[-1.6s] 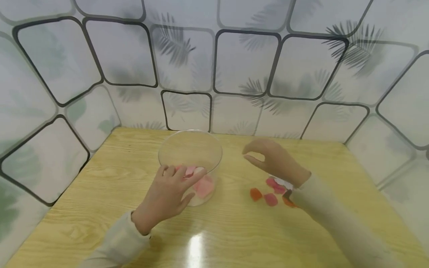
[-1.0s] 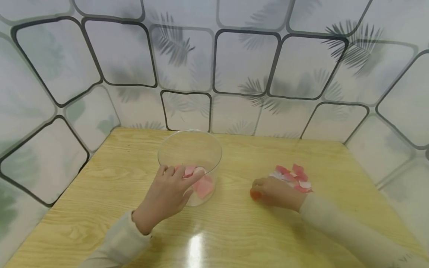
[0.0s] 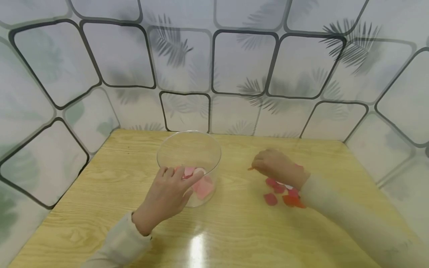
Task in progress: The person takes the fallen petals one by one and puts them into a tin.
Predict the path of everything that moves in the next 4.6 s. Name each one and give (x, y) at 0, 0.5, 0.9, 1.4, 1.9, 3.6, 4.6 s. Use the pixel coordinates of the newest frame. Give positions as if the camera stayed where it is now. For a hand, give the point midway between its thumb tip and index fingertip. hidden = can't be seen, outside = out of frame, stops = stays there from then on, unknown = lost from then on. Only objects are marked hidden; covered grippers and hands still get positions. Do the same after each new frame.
orange-red petal: (251, 168) (209, 138) (186, 147) (187, 171) stops
deep pink petal: (270, 199) (270, 199) hidden hidden hidden (264, 181) (190, 157)
right hand: (256, 168) (211, 140) (188, 149) (181, 151) (211, 136) (267, 183) (202, 145)

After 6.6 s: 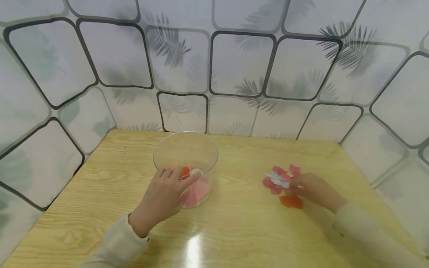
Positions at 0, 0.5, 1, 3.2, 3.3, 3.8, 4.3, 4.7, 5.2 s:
pink petal: hidden (264, 152) (200, 146) hidden hidden hidden hidden hidden hidden
pale pink petal: hidden (302, 184) (302, 184) (302, 184) (302, 184) (301, 181) (304, 171) (263, 138) (195, 148)

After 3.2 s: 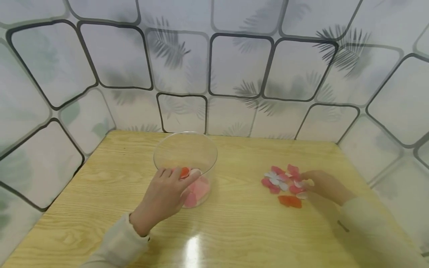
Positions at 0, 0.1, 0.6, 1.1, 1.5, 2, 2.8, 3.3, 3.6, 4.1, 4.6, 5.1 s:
pale pink petal: (300, 183) (300, 183) (299, 181) (302, 170) (262, 138) (194, 148) hidden hidden hidden hidden hidden hidden
rose pink petal: hidden hidden hidden (284, 176) (284, 176) (284, 176) (284, 176) (284, 176) (284, 176) (286, 175) (285, 164) (226, 137)
right hand: (300, 182) (300, 183) (298, 182) (303, 170) (262, 141) (196, 150) (248, 146) (285, 169) (283, 177) (282, 176) (283, 164) (227, 140)

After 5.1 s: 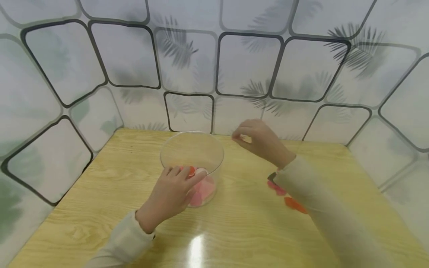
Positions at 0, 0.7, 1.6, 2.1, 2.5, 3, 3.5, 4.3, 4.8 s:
rose pink petal: (234, 137) (193, 171) (193, 171) (193, 171) (193, 171) (193, 171) (193, 171) hidden hidden
rose pink petal: (283, 171) (283, 171) (283, 171) (283, 171) (285, 160) (245, 142) (196, 161) (193, 170) (193, 170)
right hand: (235, 140) (200, 150) (284, 171) (282, 173) (286, 163) (248, 145) (201, 162) (254, 149) (288, 173)

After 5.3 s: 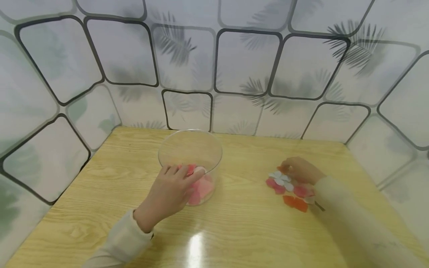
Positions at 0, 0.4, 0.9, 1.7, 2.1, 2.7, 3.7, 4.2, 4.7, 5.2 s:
orange petal: (283, 169) (281, 168) (260, 140) hidden hidden hidden hidden hidden hidden hidden
small clump of white petals: (278, 176) (278, 176) (278, 176) (278, 176) (278, 176) (278, 176) (276, 176) (275, 171) (264, 147) (217, 137)
right hand: (281, 172) (282, 168) (264, 143) (217, 147) (250, 155) (287, 179) (278, 180) (281, 170) (269, 148) (225, 138)

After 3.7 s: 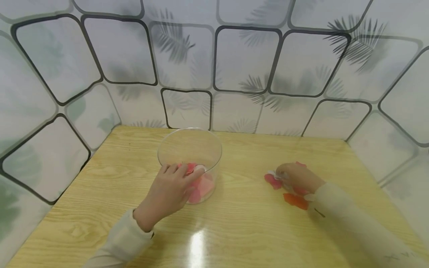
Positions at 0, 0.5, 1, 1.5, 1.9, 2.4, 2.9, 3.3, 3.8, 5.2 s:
small clump of white petals: (276, 174) (275, 169) (263, 145) (216, 136) (202, 159) (196, 165) stops
white petal: (288, 183) (288, 183) (288, 183) (288, 183) (288, 183) (288, 183) (288, 183) (288, 183) (284, 180) (282, 172)
right hand: (278, 178) (281, 169) (268, 146) (224, 136) (209, 146) (234, 146) (269, 173) (281, 180) (282, 180) (286, 172)

